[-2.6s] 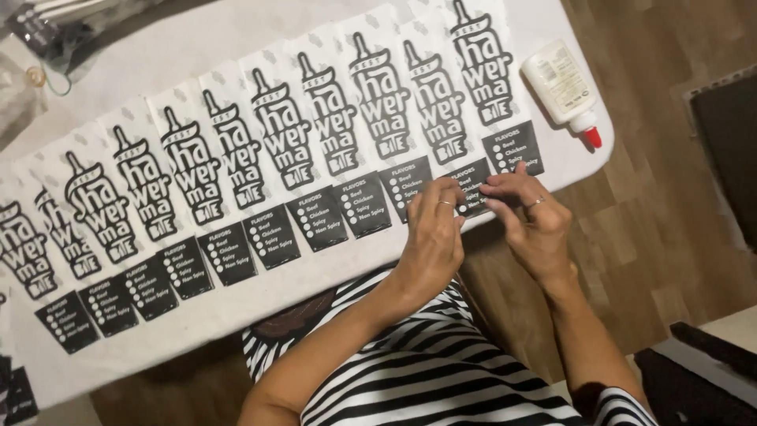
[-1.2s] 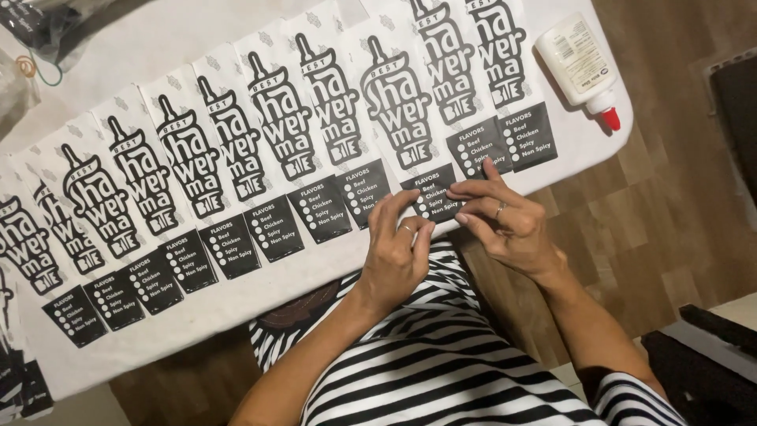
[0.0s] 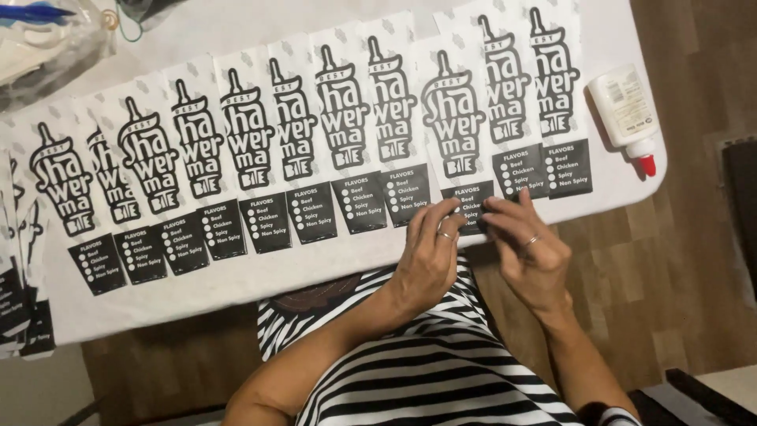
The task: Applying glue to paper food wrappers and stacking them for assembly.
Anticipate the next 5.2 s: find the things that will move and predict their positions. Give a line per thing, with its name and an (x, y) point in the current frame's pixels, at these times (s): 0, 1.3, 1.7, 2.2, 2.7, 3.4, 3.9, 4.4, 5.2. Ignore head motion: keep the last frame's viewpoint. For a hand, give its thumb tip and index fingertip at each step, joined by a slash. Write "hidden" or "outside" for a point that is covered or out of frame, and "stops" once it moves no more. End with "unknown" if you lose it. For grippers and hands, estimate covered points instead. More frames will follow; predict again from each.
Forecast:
printed shawarma paper wrapper: (455, 124) (473, 96) stops
printed shawarma paper wrapper: (394, 111) (420, 135) (420, 136) (416, 140) (403, 146) (412, 130) (385, 133) stops
printed shawarma paper wrapper: (344, 121) (344, 121) (344, 121) (344, 121) (344, 121) (381, 137) (376, 146) stops
left hand: (457, 232)/(466, 222) (435, 245)/(428, 246) (431, 240)/(422, 245) (450, 239)/(427, 222) (429, 240)/(431, 226) (427, 267)/(406, 223) (397, 261)/(395, 247) (390, 252)/(390, 256) (396, 249)/(386, 251)
right hand: (490, 223)/(484, 219) (457, 234)/(458, 239) (449, 231)/(461, 231) (449, 230)/(454, 227) (437, 235)/(451, 226) (444, 228)/(432, 213) (412, 256)/(413, 244) (414, 244)/(420, 246) (399, 243)/(415, 231)

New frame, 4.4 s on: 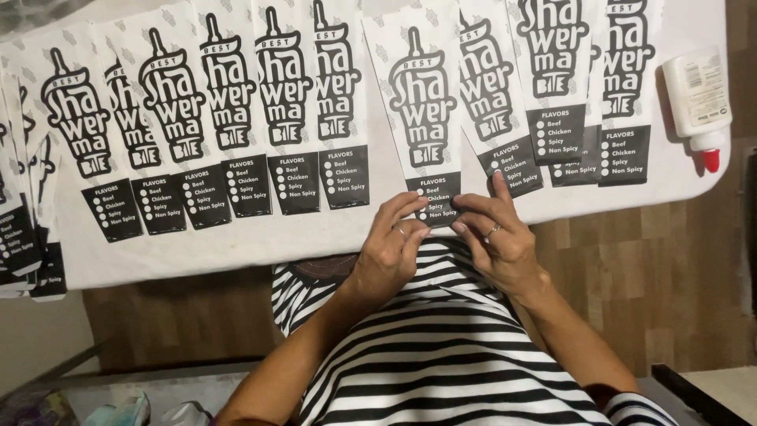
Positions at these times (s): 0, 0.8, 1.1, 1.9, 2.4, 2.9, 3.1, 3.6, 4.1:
printed shawarma paper wrapper: (422, 114) (423, 114) (421, 115) (407, 126) (480, 79) (497, 67) stops
printed shawarma paper wrapper: (339, 92) (339, 92) (339, 92) (339, 92) (398, 101) (414, 121) (408, 120) stops
left hand: (425, 225)/(423, 231) (429, 223)/(420, 225) (418, 223)/(420, 216) (414, 221)/(420, 217) (449, 253)/(421, 201) (406, 240)/(407, 228) (406, 241)/(405, 237) (402, 230)/(399, 235) (404, 231)/(391, 229)
right hand: (453, 220)/(458, 222) (435, 218)/(454, 206) (453, 217)/(456, 212) (457, 217)/(454, 210) (471, 190)/(470, 168) (424, 239)/(423, 230) (428, 241)/(428, 237) (427, 227)/(432, 231) (415, 224)/(425, 216)

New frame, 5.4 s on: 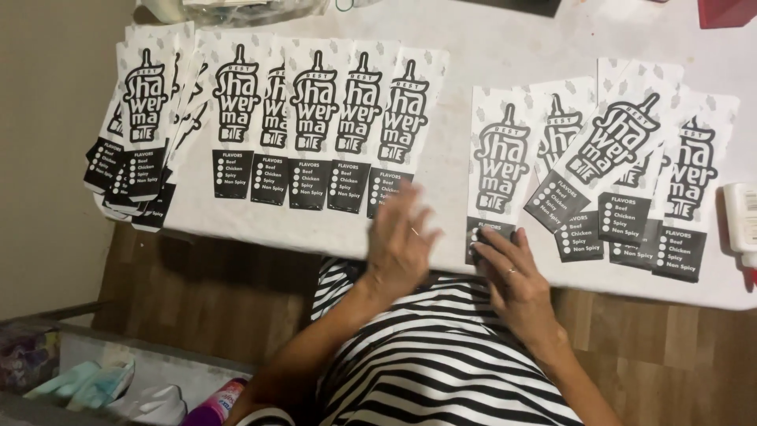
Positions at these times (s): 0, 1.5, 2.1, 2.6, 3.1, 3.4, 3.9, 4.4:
printed shawarma paper wrapper: (499, 169) (560, 147) stops
printed shawarma paper wrapper: (400, 122) (482, 165) (481, 166) (480, 165) (476, 166) (530, 146) stops
printed shawarma paper wrapper: (355, 115) (355, 115) (355, 115) (355, 115) (358, 116) (451, 144) (455, 162) (455, 162)
left hand: (444, 227)/(429, 211) (461, 254)/(454, 258) (452, 252)/(454, 241) (456, 250)/(458, 237) (404, 211)/(375, 178) (476, 284)/(474, 223) (441, 264)/(443, 252) (437, 253)/(434, 256)
right hand: (485, 265)/(473, 247) (481, 255)/(486, 261) (481, 256)/(487, 251) (467, 253)/(484, 249) (463, 262)/(460, 240) (514, 244)/(505, 216) (458, 266)/(459, 258) (460, 257)/(464, 260)

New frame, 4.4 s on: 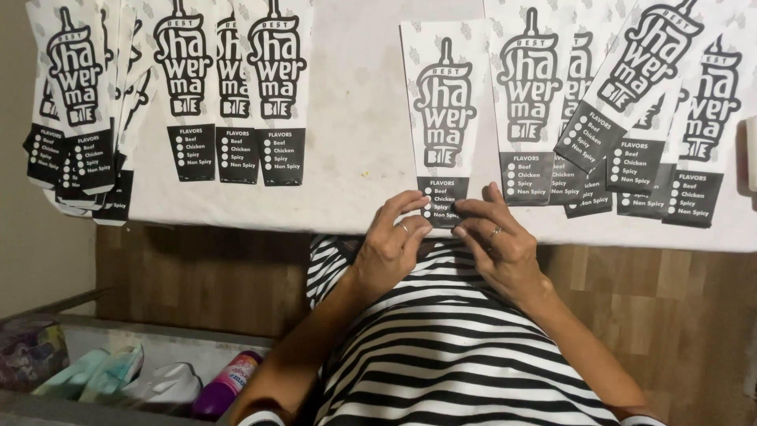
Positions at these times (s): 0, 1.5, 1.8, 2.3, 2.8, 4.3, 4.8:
printed shawarma paper wrapper: (442, 118) (442, 119) (449, 123) (523, 94) stops
printed shawarma paper wrapper: (278, 73) (278, 73) (278, 75) (439, 106) (441, 119) (437, 122) (424, 126)
left hand: (429, 223)/(426, 226) (420, 223)/(431, 217) (353, 168)/(311, 144) (446, 241)/(442, 190) (426, 235)/(427, 227) (429, 217)/(417, 200) (407, 219)/(416, 212)
right hand: (454, 226)/(459, 228) (456, 222)/(451, 215) (441, 226)/(431, 206) (463, 229)/(454, 209) (448, 232)/(450, 226) (447, 223)/(455, 216) (449, 221)/(447, 213)

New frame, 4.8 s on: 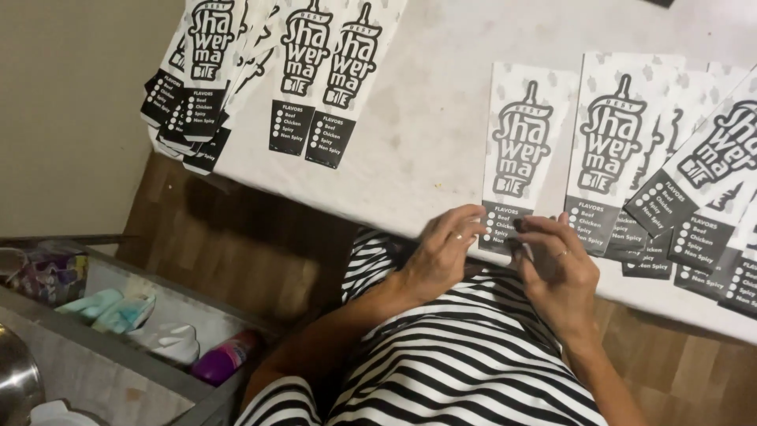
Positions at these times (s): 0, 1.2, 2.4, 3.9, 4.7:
printed shawarma paper wrapper: (518, 154) (621, 145) (621, 145) hidden hidden
printed shawarma paper wrapper: (349, 69) (535, 151) (530, 156) (620, 160) (624, 159)
printed shawarma paper wrapper: (303, 57) (303, 57) (303, 57) (519, 138) (533, 155)
left hand: (475, 236)/(486, 231) (490, 252)/(499, 232) (493, 246)/(487, 241) (527, 278)/(529, 221) (496, 257)/(498, 249)
right hand: (516, 247)/(519, 238) (511, 260)/(516, 240) (510, 246)/(526, 248) (594, 260)/(588, 229) (520, 260)/(522, 259)

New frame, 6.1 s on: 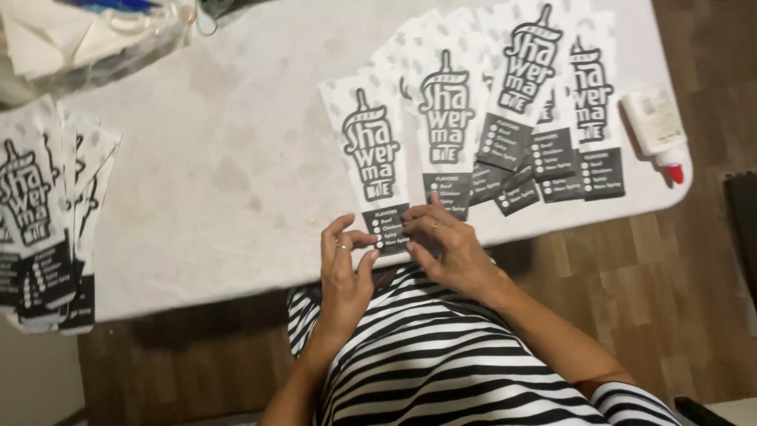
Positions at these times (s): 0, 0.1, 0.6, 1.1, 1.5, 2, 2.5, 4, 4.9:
stack of printed shawarma wrappers: hidden hidden (551, 125) (434, 141) (414, 149) (393, 141) (397, 146) (368, 142) (413, 148)
left hand: (375, 248)/(372, 244) (378, 248)/(374, 240) (370, 215)/(341, 190) (421, 190)/(374, 149) (391, 185)/(350, 149) (418, 191)/(363, 156) (413, 188)/(365, 157) (393, 163)/(384, 146) (300, 240)/(292, 122)
right hand: (401, 244)/(403, 232) (392, 247)/(402, 231) (529, 135)/(577, 91) (468, 146)/(511, 88) (448, 153)/(495, 87) (419, 145)/(459, 86) (406, 165)/(429, 125) (428, 179)/(473, 110) (474, 148)/(501, 103)

